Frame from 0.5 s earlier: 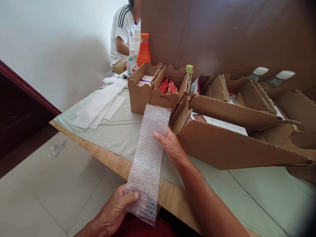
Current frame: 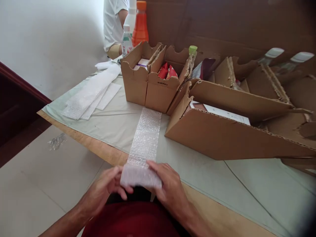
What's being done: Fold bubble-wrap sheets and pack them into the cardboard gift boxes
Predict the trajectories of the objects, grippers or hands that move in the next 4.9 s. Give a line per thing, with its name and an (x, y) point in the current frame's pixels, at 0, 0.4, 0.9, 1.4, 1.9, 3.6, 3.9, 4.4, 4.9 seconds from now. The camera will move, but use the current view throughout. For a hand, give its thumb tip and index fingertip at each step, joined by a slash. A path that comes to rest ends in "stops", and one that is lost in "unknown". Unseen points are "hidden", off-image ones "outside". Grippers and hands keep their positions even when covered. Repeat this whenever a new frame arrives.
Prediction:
bubble-wrap sheet: (144, 150) (145, 141) (145, 138) (151, 139) (151, 141) outside (284, 127) (298, 133) hidden
left hand: (121, 168)/(130, 171) (135, 168)/(141, 163) (132, 165)/(139, 162) (138, 156)/(141, 150) (138, 150)/(142, 142) (163, 169)/(171, 165) (162, 168)/(171, 167) (167, 173)/(175, 171) (175, 135)/(165, 113)
right hand: (155, 176)/(144, 161) (158, 157)/(160, 143) (152, 164)/(147, 164) (154, 164)/(149, 160) (157, 161)/(152, 157) outside (269, 129)/(300, 139) (279, 128)/(279, 135) outside/(313, 162)

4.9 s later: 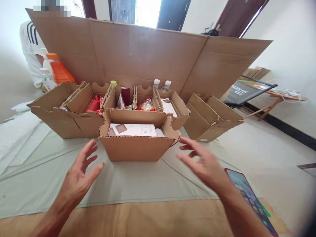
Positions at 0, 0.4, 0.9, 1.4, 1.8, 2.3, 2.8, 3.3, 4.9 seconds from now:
cardboard box with white carton: (138, 138) (152, 156) (158, 159) (218, 182) (220, 159) (229, 159) (229, 158) (221, 147) (195, 116)
cardboard box with white carton: (173, 109) (173, 109) (173, 109) (173, 109) (173, 109) (173, 109) (171, 115) stops
left hand: (101, 159)/(93, 140) (124, 183)/(119, 162) (130, 177)/(127, 158) (168, 169)/(172, 151) (182, 175)/(173, 149) (192, 171)/(193, 147) (170, 118)/(171, 115) (169, 121)/(169, 120) (124, 174)/(129, 166)
right hand: (179, 151)/(178, 140) (168, 174)/(171, 167) (183, 178)/(185, 174) (225, 215)/(225, 203) (232, 177)/(234, 164) (226, 180)/(254, 173) (227, 179)/(253, 171) (210, 167)/(258, 165) (174, 125)/(176, 113)

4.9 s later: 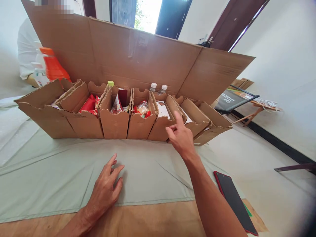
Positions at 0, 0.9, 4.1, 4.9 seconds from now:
cardboard box with white carton: (164, 118) (191, 178) (125, 142) (125, 142)
bubble-wrap sheet: hidden hidden (9, 163) (96, 212)
left hand: (117, 177)/(123, 168) (146, 181)/(148, 160) (14, 191)/(22, 192) (72, 188)/(72, 171)
right hand: (169, 129)/(171, 117) (201, 219)/(207, 204) unknown

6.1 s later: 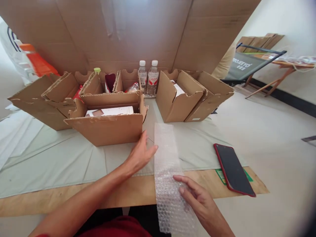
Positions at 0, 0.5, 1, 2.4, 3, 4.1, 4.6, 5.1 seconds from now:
bubble-wrap sheet: (170, 179) (165, 178) (164, 157) (163, 159) (161, 159) (153, 186) (161, 88) (142, 96)
left hand: (154, 149)/(149, 133) (151, 205)/(165, 205) (153, 167)/(154, 148) (150, 166)/(154, 162) (151, 159)/(153, 154) (128, 160)/(129, 134) (131, 103)/(125, 116) (130, 117)/(122, 124)
right hand: (179, 184)/(172, 178) (181, 182)/(172, 174) (179, 192)/(176, 181) (172, 181)/(170, 170) (169, 176)/(166, 165) (160, 181)/(158, 172) (161, 85)/(169, 77) (142, 94)/(143, 83)

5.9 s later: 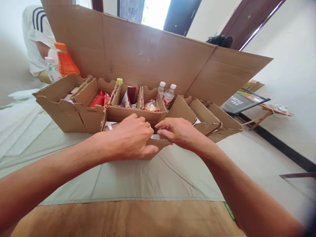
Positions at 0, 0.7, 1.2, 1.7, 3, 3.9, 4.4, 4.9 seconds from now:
cardboard box with white carton: (136, 135) (157, 157) (170, 151) (191, 157) (184, 133) (165, 104) stops
bubble-wrap sheet: (156, 136) (182, 166) (182, 166) (182, 166) hidden hidden hidden hidden
cardboard box with snack bag: (151, 100) (151, 100) (151, 100) (151, 100) (151, 100) (151, 100) (157, 132) (191, 176)
left hand: (156, 148)/(146, 143) (116, 175)/(114, 157) (135, 162)/(130, 142) (154, 169)/(146, 150) (163, 150)/(160, 136) (163, 155)/(162, 139) (135, 177)/(139, 162) (148, 181)/(146, 158)
right hand: (164, 132)/(158, 133) (174, 176)/(173, 169) (185, 178)/(187, 176) (204, 182)/(201, 168) (184, 169)/(198, 154) (167, 135)/(167, 124) (170, 152)/(164, 153) (202, 215)/(205, 196)

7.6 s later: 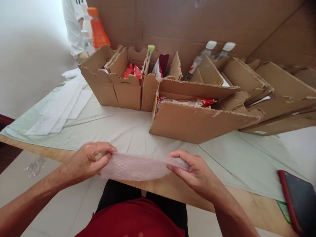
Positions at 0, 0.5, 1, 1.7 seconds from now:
bubble-wrap sheet: (141, 167) (155, 151) stops
left hand: (109, 152)/(116, 155) (126, 138)/(130, 131) (137, 160)/(144, 159) (135, 152)/(140, 152)
right hand: (170, 164)/(165, 161) (196, 156)/(196, 148) (191, 176)/(187, 168) (195, 157)/(191, 154)

